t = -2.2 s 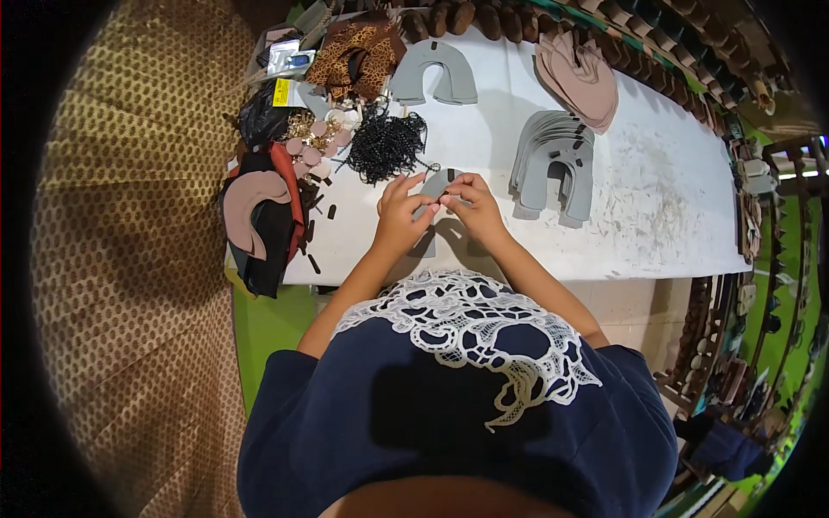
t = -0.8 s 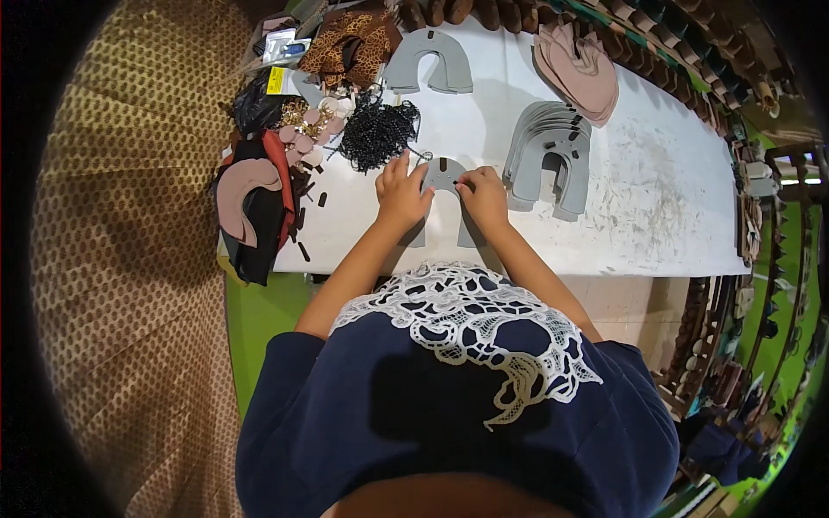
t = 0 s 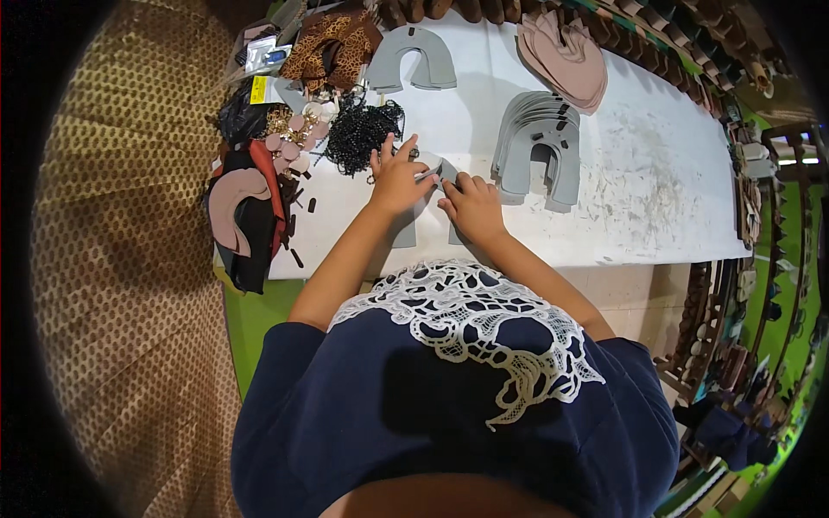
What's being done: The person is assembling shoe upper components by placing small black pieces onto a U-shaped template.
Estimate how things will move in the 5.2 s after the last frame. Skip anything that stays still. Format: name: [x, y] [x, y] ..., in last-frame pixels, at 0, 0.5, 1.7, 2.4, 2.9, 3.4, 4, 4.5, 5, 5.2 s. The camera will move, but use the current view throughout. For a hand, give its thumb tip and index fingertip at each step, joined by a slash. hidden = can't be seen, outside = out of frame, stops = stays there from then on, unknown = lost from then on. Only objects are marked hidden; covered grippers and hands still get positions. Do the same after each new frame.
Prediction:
grey U-shaped shoe upper: [440, 171] [439, 176] [446, 184] [448, 186] [446, 179] [440, 177] [433, 178] [432, 180] [434, 177] [426, 176]
small black strip: [443, 181] [447, 179] [462, 192] [465, 191] [451, 186] [443, 184] [435, 185] stops
left hand: [429, 179]/[422, 170] [436, 186]/[431, 179] [435, 180]/[433, 176] [433, 182]/[429, 180] [426, 178]/[423, 177] [420, 176]/[418, 175] [412, 179]/[409, 179] [411, 179]/[403, 175] [431, 176]/[414, 181] [416, 179]/[404, 181]
right hand: [442, 205]/[446, 184] [440, 207]/[447, 189] [451, 214]/[458, 196] stops

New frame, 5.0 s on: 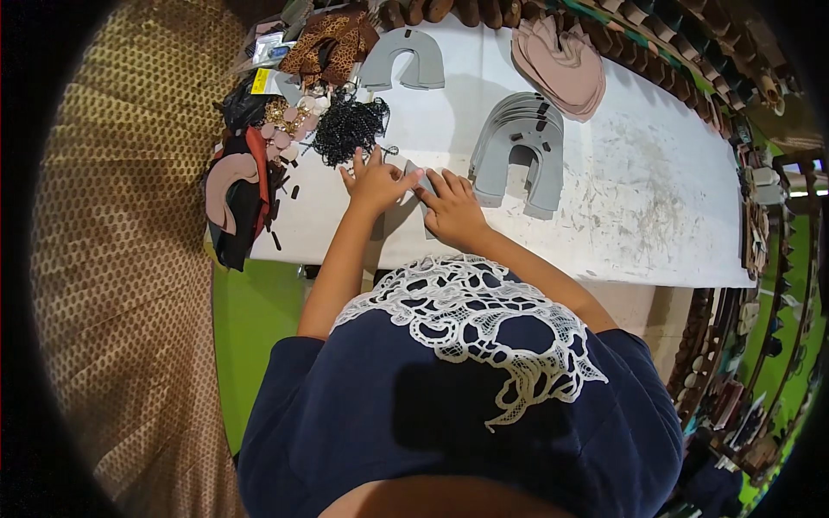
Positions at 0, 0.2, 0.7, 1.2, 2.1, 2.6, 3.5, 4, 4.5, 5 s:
small black strip: hidden hidden hidden hidden hidden hidden hidden [292, 163] [291, 169] [339, 178]
left hand: [411, 174]/[396, 178] [398, 176]/[389, 178] [390, 169]/[386, 161] [388, 168]/[379, 166] [390, 182]/[384, 173] [402, 199]/[393, 166] [313, 205]/[313, 197] [296, 209]/[293, 196] [289, 180]/[288, 174] [338, 185]/[340, 181]

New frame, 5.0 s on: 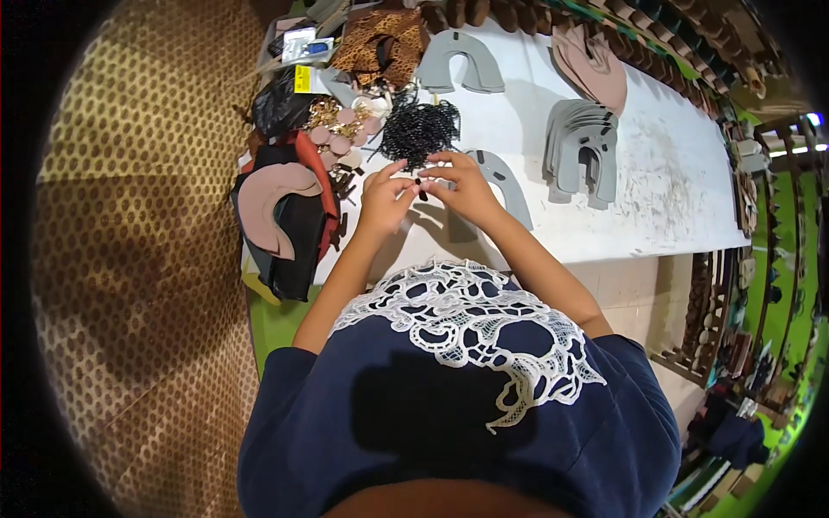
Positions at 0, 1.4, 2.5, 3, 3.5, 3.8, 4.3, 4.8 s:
grey U-shaped shoe upper: [487, 167] [477, 168] [475, 175] [476, 177] [477, 180] [475, 178] stops
small black strip: [418, 183] [461, 177] stops
left hand: [416, 190]/[414, 187] [456, 181]/[453, 177] [457, 201]/[461, 186] [458, 206]/[459, 185] [458, 207]/[456, 180] [459, 208]/[444, 174] [459, 208]/[450, 174] [459, 208]/[465, 182]
right hand: [427, 184]/[424, 171] [486, 175]/[488, 160] [464, 162]/[470, 167] [469, 176]/[466, 175] [469, 176]/[468, 173] [471, 171]/[472, 171] [472, 168]/[473, 166] [468, 179]/[471, 171]

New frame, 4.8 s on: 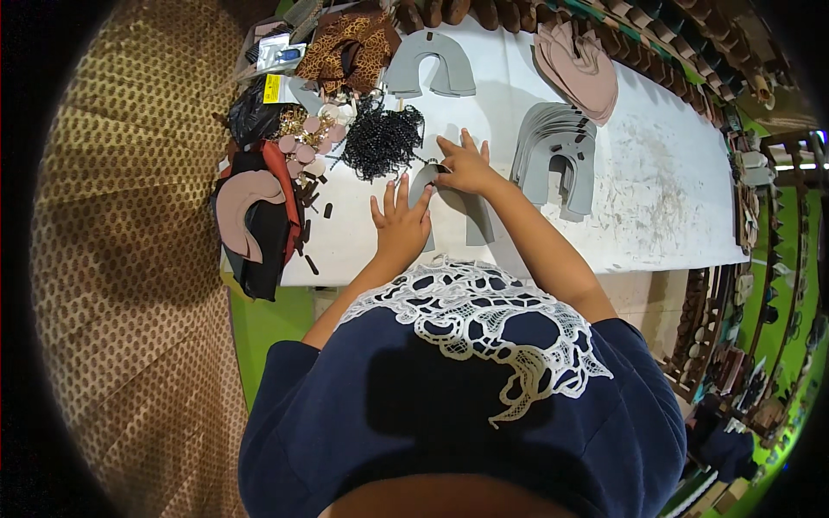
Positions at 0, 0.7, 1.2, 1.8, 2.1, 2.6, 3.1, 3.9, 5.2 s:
grey U-shaped shoe upper: [440, 180] [443, 177] [441, 175] [458, 176] [529, 188] [561, 149] [559, 147] [567, 146] [567, 146]
small black strip: [430, 185] [553, 151] stops
left hand: [424, 214]/[430, 189] [425, 213]/[407, 183] [412, 201]/[406, 192] [424, 196]/[417, 194] [487, 209]/[476, 207] [526, 151]/[521, 142] [537, 186]/[542, 147] [450, 148]/[441, 129] [396, 85]/[397, 82]
right hand: [434, 185]/[440, 176] [468, 185]/[467, 171] [464, 186]/[468, 169] [486, 190]/[493, 186] [553, 203]/[560, 201] [578, 155]/[583, 154] [548, 183]/[562, 155] [504, 169]/[499, 154] [468, 92]/[467, 87]

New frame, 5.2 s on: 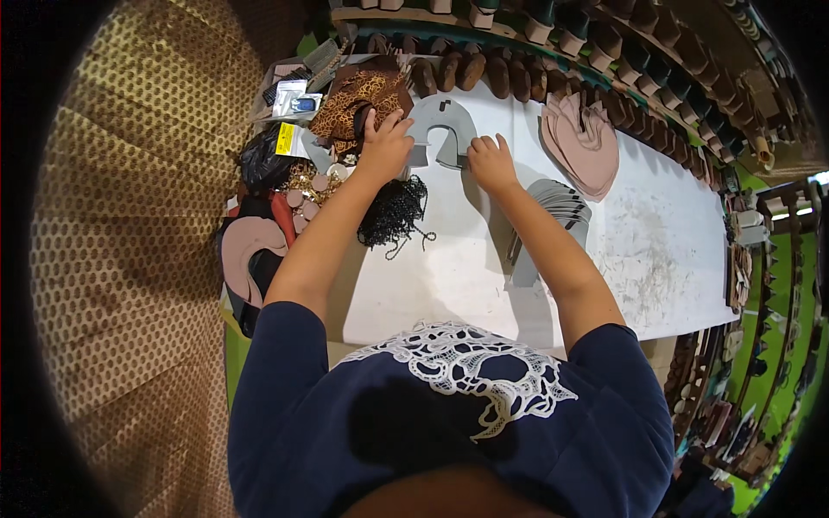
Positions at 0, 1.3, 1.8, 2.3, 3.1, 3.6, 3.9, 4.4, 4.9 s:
grey U-shaped shoe upper: [442, 115] [442, 264] [438, 264] [447, 265] stops
small black strip: hidden hidden hidden hidden [347, 251] [380, 263] [455, 269] stops
left hand: [404, 149]/[405, 146] [439, 291]/[433, 259] [429, 293]/[426, 260] [330, 262]/[325, 250] [340, 257]/[338, 251] [360, 267]/[360, 259] [384, 273]/[385, 267] [336, 254]/[324, 252] [418, 271]/[416, 255]
right hand: [473, 162]/[472, 156] [444, 290]/[450, 257] [443, 285]/[451, 253] [401, 281]/[396, 257] [382, 276]/[378, 261] [385, 259]/[386, 255] [452, 275]/[457, 270] [463, 274]/[463, 270] [459, 273]/[463, 270]

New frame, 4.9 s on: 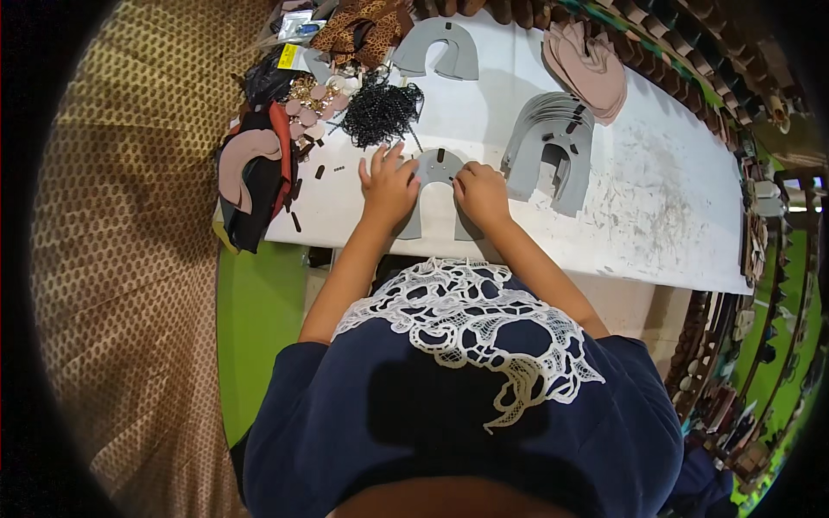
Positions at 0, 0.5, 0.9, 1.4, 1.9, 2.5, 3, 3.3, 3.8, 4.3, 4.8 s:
left hand: [414, 181]/[412, 165] [434, 171]/[426, 153] [433, 175]/[423, 165] [437, 188]/[450, 170] [447, 196]/[450, 174] [435, 193]/[424, 161] [431, 187]/[412, 156] [430, 171]/[417, 152] [435, 171]/[422, 163] stops
right hand: [457, 183]/[461, 181] [453, 187]/[458, 182] [449, 201]/[451, 179] [448, 201]/[451, 177] [455, 204]/[460, 181] [436, 174]/[441, 151] [451, 196]/[453, 173] [451, 198]/[452, 176] [457, 194]/[460, 176] [463, 186]/[466, 179] [463, 189]/[467, 180]

